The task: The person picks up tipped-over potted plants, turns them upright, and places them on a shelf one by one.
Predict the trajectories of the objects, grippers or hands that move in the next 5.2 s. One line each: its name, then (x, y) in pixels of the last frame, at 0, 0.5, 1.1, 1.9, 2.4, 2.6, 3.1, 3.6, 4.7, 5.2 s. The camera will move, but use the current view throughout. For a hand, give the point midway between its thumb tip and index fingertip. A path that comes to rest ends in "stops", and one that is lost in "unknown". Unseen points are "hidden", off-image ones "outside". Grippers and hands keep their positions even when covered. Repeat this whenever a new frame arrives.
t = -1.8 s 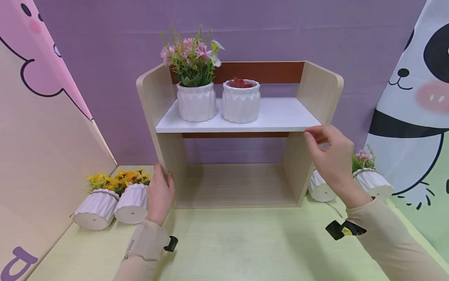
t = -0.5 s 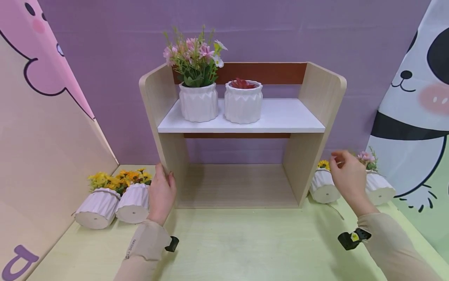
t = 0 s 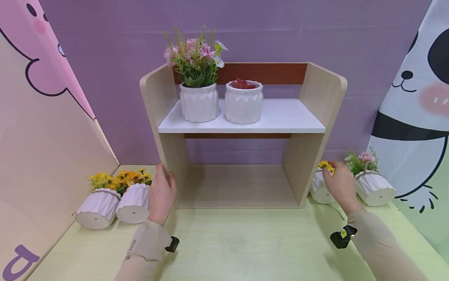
white pot of yellow sunflowers with twine: (321, 183) (320, 181) (321, 181) (324, 181) (330, 181) (331, 181) (333, 181) (340, 178) (356, 155) (348, 135)
right hand: (318, 164) (310, 169) (310, 173) (314, 173) (321, 175) (323, 176) (326, 179) (334, 177) (353, 160) (347, 141)

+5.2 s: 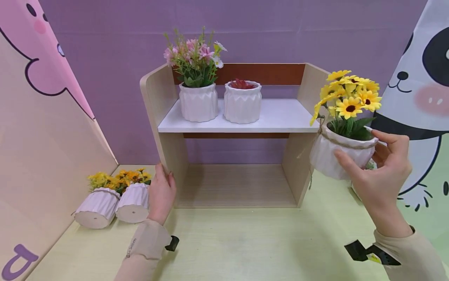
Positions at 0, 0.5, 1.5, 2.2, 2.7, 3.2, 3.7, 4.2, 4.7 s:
white pot of yellow sunflowers with twine: (344, 134) (322, 114) (292, 95) (286, 91) stops
right hand: (344, 140) (320, 120) (289, 99) (281, 95) (289, 101) (320, 116) (339, 128) (346, 147) (351, 162)

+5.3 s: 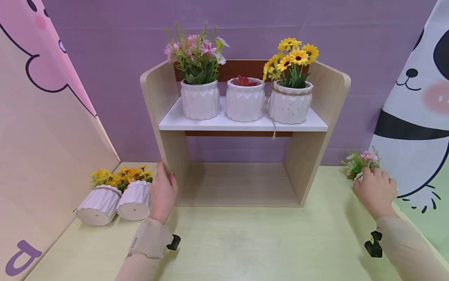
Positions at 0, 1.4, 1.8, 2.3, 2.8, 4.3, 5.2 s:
white pot of mixed white, pink and purple flowers: (366, 172) (369, 172) (369, 172) (371, 173) (375, 175) (369, 184) (355, 197)
right hand: (351, 175) (348, 173) (351, 177) (356, 179) (362, 182) (357, 194) (347, 209)

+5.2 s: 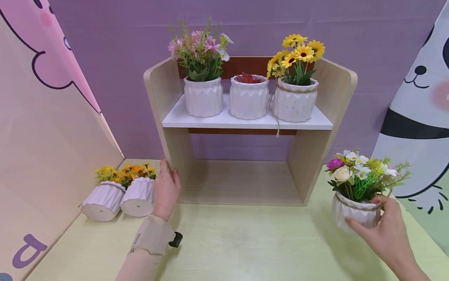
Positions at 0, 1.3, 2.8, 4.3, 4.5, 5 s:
white pot of mixed white, pink and purple flowers: (359, 197) (290, 187) (281, 170) stops
left hand: (168, 164) (168, 164) (168, 164) (143, 177) stops
right hand: (351, 208) (285, 198) (274, 179) (335, 98) (337, 91) (332, 87)

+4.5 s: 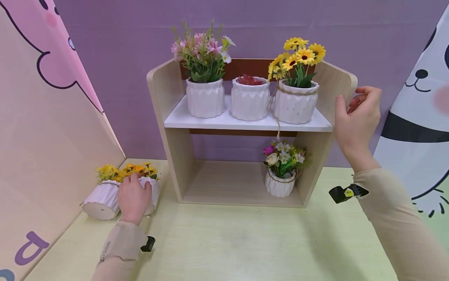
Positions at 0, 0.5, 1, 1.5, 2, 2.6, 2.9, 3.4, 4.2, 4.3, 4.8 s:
white pot of yellow daisies and a dark red flower: (147, 187) (146, 187) (148, 187) (147, 188) (149, 192) (160, 198) (164, 204) (182, 211) (215, 198) (218, 195) (230, 187)
left hand: (140, 178) (143, 178) (146, 179) (145, 183) (147, 190) (157, 195) (161, 203) (178, 210) (209, 200) (212, 197) (224, 191)

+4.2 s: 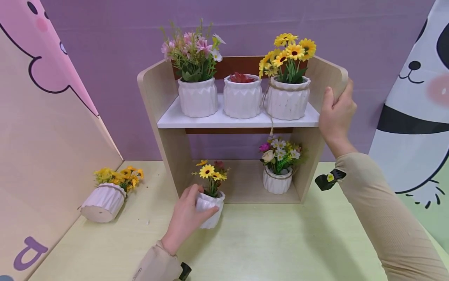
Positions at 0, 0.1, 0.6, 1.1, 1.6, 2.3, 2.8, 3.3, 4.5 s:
white pot of yellow daisies and a dark red flower: (210, 197) (214, 194) (225, 186) (233, 178) (238, 173) stops
left hand: (205, 199) (209, 196) (221, 189) (229, 181) (233, 177) (234, 173) (230, 174) (216, 180) (168, 191)

